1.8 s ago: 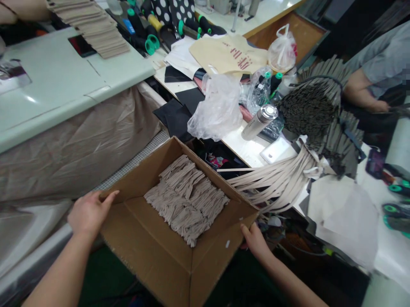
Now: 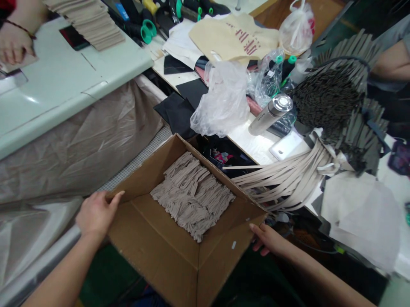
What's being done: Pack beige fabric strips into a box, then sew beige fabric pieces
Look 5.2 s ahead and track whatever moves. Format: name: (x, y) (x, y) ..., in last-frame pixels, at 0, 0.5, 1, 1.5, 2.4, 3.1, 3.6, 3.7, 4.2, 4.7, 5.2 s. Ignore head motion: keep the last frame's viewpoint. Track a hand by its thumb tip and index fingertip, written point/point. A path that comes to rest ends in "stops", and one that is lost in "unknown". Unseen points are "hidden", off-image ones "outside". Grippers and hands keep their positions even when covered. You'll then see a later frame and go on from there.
open cardboard box: (186, 217) (185, 217) (185, 218) (187, 218) (189, 215) (196, 209) (202, 210) (203, 207) (204, 207) stops
right hand: (249, 224)/(249, 233) (248, 224)/(248, 233) (246, 224)/(246, 232) (249, 224)/(248, 232) (250, 225)/(249, 234) (202, 218)/(201, 217) (206, 244)/(202, 240) (205, 243)/(202, 240) (203, 233)/(201, 232) (201, 223)/(198, 221) (202, 225)/(199, 223)

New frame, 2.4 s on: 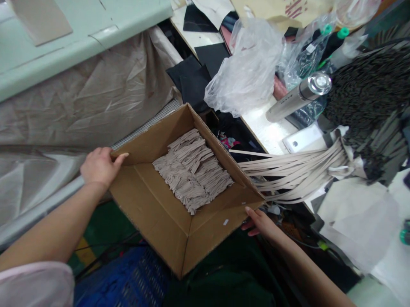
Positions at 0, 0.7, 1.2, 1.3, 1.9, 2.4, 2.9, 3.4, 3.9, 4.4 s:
right hand: (244, 207)/(241, 215) (198, 193)/(197, 192) (197, 217)/(194, 213) (196, 216)/(194, 213) (195, 207)/(194, 207) (195, 199)/(193, 196) (196, 201)/(193, 198) (197, 202)/(193, 198) (198, 201)/(194, 198) (192, 198)/(189, 188)

